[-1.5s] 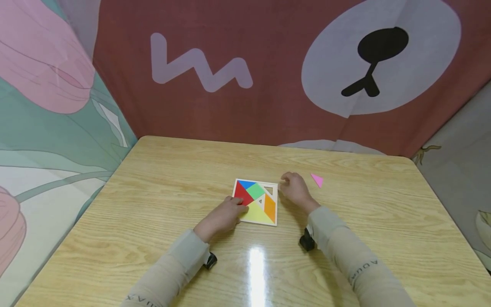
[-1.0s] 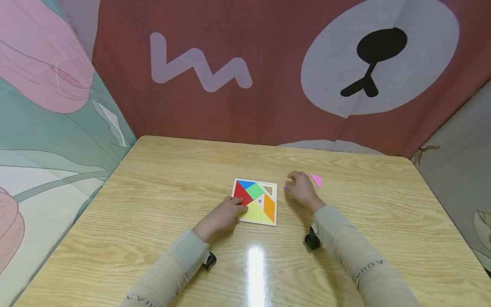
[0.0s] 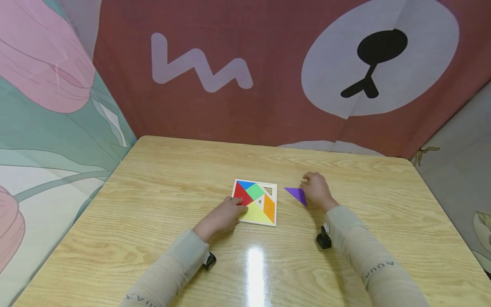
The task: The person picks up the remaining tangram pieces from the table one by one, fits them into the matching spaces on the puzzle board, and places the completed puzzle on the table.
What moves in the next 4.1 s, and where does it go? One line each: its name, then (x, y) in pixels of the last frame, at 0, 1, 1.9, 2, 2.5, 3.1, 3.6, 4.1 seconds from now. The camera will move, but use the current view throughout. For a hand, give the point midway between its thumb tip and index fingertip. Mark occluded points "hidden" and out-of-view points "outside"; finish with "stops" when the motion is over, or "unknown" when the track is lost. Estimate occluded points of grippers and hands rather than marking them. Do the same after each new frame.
right hand: (304, 181) (317, 179) (323, 181) stops

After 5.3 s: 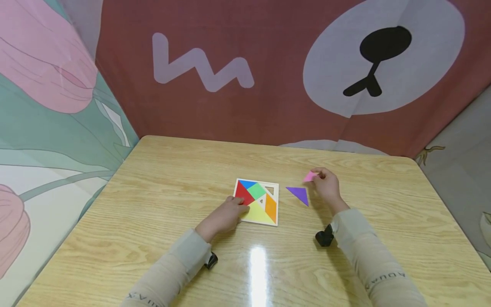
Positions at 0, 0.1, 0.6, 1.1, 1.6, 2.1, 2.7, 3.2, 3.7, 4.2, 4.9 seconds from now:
small pink tangram triangle: (311, 177) (308, 177) (299, 181) (292, 185) (285, 188) (279, 191) (272, 194) (267, 198) (265, 200) stops
right hand: (315, 174) (313, 175) (304, 178) (297, 182) (291, 186) (284, 188) (276, 191) (271, 194) (269, 196) (267, 196) (263, 199)

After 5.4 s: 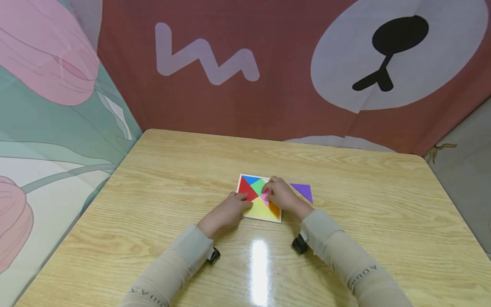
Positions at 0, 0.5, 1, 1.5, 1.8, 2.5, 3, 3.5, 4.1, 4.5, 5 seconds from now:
right hand: (265, 196) (265, 194) (266, 194) (267, 196) (271, 194) (282, 191) (289, 189) (298, 189) (306, 190) (309, 190) (310, 189)

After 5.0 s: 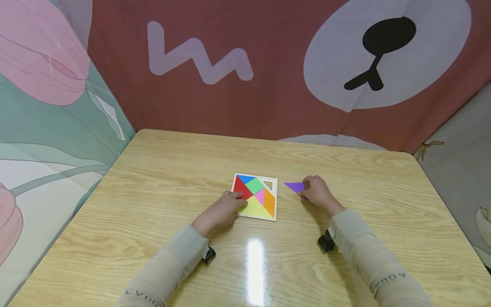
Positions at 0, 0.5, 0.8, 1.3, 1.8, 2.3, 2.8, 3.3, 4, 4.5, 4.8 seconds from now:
purple tangram triangle: (297, 187) (297, 187) (298, 189) (295, 186) (289, 186) (285, 186) (281, 186) (278, 187) (275, 186) stops
right hand: (304, 188) (304, 187) (305, 186) (303, 183) (298, 183) (293, 183) (289, 183) (286, 184) (284, 182) stops

